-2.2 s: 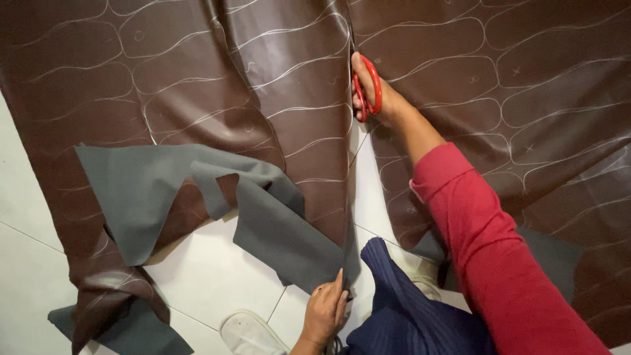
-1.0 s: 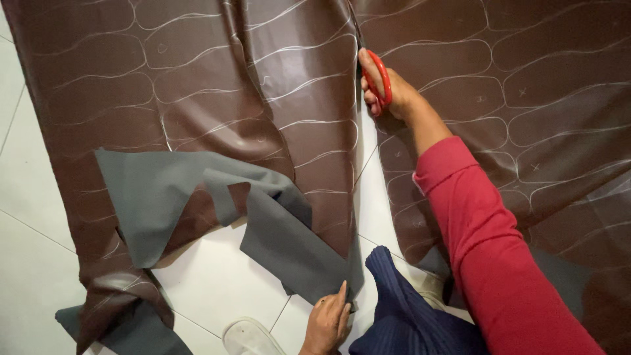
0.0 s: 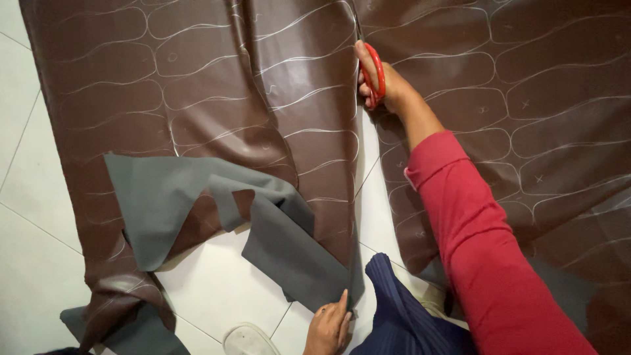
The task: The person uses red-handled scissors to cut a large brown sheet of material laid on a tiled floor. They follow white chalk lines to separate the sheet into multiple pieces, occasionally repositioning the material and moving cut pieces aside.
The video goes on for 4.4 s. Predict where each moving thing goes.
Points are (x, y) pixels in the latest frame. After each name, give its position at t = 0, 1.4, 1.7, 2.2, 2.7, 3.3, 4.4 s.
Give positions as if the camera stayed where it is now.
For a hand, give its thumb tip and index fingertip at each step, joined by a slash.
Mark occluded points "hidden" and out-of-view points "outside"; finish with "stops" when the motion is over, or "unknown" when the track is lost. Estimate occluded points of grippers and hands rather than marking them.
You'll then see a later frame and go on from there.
red-handled scissors: (365, 53) (497, 236) (607, 290) outside outside outside (504, 316)
large brown sheet with chalk outlines and grey backing: (323, 120) (376, 118) (387, 126) (381, 122) (411, 122) (407, 124) (420, 153)
left hand: (349, 315)/(344, 291) (403, 227)/(414, 206) (459, 319)/(489, 297) (325, 235)/(318, 239) (439, 251)/(442, 212) (435, 281)/(449, 252) (506, 294)/(500, 281)
right hand: (359, 42)/(363, 80) (487, 239)/(501, 246) (585, 281)/(615, 301) (607, 319)/outside outside outside (493, 326)/(487, 332)

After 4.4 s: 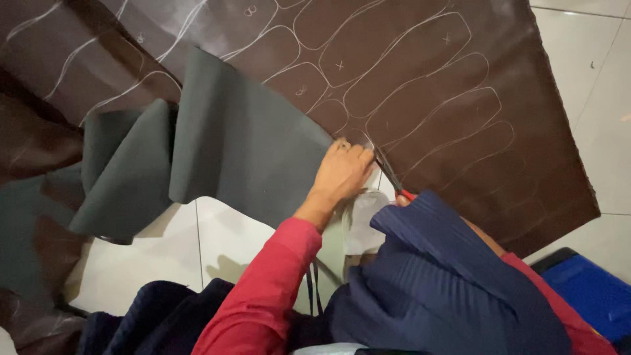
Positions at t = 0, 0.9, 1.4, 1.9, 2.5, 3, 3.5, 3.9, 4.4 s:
red-handled scissors: (396, 183) (390, 162) (393, 162) (377, 150) (378, 150) (378, 149) (369, 132) (366, 128) (364, 121)
large brown sheet with chalk outlines and grey backing: (237, 69) (238, 83) (236, 86) (235, 83) (236, 86) (236, 82) (233, 81) stops
left hand: (373, 168)/(367, 159) (375, 187)/(363, 186) (362, 188)/(350, 191) (371, 196)/(357, 199) (371, 200)/(361, 197) (368, 206)/(360, 199) (368, 209)/(365, 202) (368, 208)/(368, 202) (366, 215)/(369, 203)
right hand: (387, 197)/(390, 203) (386, 170)/(391, 184) (388, 169)/(399, 185) (373, 155)/(378, 171) (372, 155)/(384, 175) (371, 155)/(388, 175) (363, 135)/(373, 155) (362, 131)/(371, 152) (358, 124)/(370, 148)

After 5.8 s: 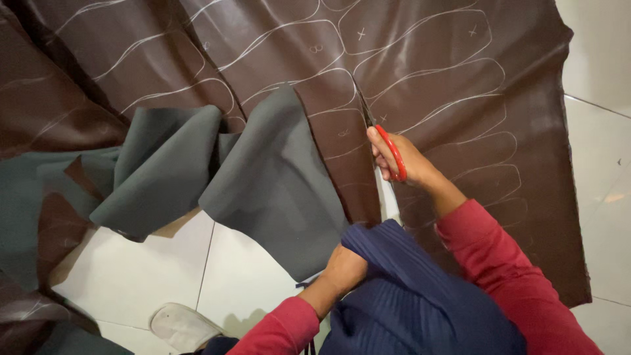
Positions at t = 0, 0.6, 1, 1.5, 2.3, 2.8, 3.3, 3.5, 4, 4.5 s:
red-handled scissors: (379, 130) (373, 118) (371, 100) (371, 93) (368, 80) (365, 79) (356, 54) (360, 57) (343, 37) (341, 39)
large brown sheet with chalk outlines and grey backing: (266, 79) (266, 76) (266, 70) (266, 68) (257, 65) (252, 58) (243, 54) stops
left hand: (370, 253)/(377, 243) (367, 252)/(374, 238) (371, 254)/(380, 240) (363, 254)/(375, 236) (243, 194)/(234, 190) (341, 103)/(330, 87) (340, 108)/(327, 121) (332, 112)/(321, 126) stops
right hand: (373, 129)/(377, 155) (364, 117)/(370, 143) (365, 96)/(369, 128) (366, 87)/(368, 121) (358, 77)/(367, 109) (357, 77)/(365, 108) (350, 53)/(356, 88) (352, 57)/(365, 90) (338, 26)/(340, 67) (332, 27)/(339, 69)

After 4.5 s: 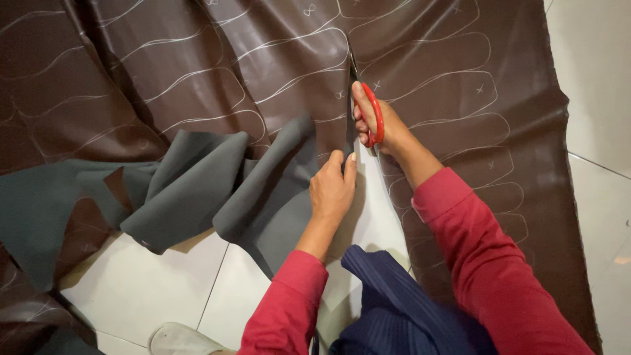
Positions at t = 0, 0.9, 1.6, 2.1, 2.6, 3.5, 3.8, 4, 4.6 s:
red-handled scissors: (364, 93) (356, 68) (351, 48) (353, 46) (348, 19) (336, 4) (335, 6) outside outside
large brown sheet with chalk outlines and grey backing: (276, 99) (268, 95) (267, 93) (267, 90) (260, 83) stops
left hand: (354, 155)/(342, 167) (347, 157)/(336, 170) (348, 157)/(337, 171) (346, 158)/(336, 171) (344, 161)/(334, 174) (346, 163)/(334, 175) (346, 164)/(334, 176) (346, 164)/(334, 176) (349, 168)/(338, 176)
right hand: (358, 83)/(359, 117) (348, 60)/(354, 95) (344, 36)/(348, 74) (344, 35)/(351, 72) (337, 13)/(350, 54) outside/(335, 33) outside/(329, 34) outside/(328, 26) outside/(327, 16)

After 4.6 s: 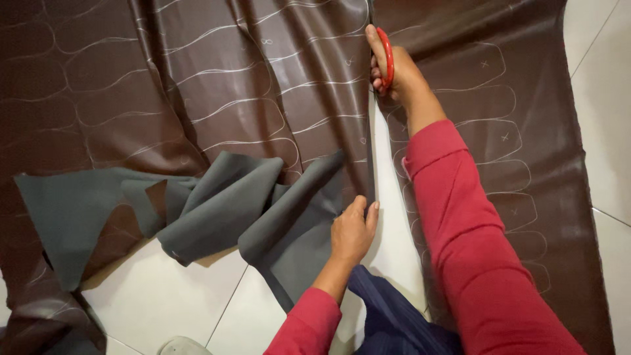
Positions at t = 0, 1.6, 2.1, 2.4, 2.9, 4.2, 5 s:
red-handled scissors: (380, 37) hidden (276, 208) (304, 214) (355, 275) hidden (210, 283)
large brown sheet with chalk outlines and grey backing: (298, 114) (239, 86) (223, 79) (237, 101) (249, 124) (243, 159) (218, 170)
left hand: (377, 204)/(365, 210) (78, 248)/(68, 243) (127, 276)/(104, 244) (96, 257)/(107, 239) (97, 328)/(116, 305) (141, 315)/(130, 273) (142, 236)/(125, 220)

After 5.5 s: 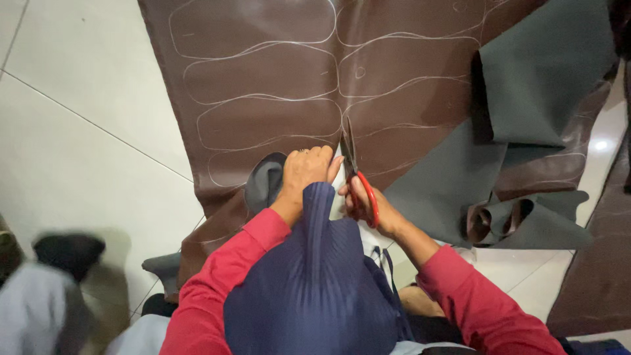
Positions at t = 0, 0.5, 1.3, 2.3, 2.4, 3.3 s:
red-handled scissors: (358, 177) (356, 170) (352, 169) (358, 134) (357, 129) (357, 126)
left hand: (341, 159)/(326, 161) (341, 162)/(326, 169) (334, 160)/(320, 168) (330, 161)/(317, 172) stops
right hand: (355, 179)/(341, 194) (352, 170)/(344, 190) (348, 167)/(341, 190) (354, 133)/(345, 158) (355, 125)/(343, 151) (353, 122)/(346, 151)

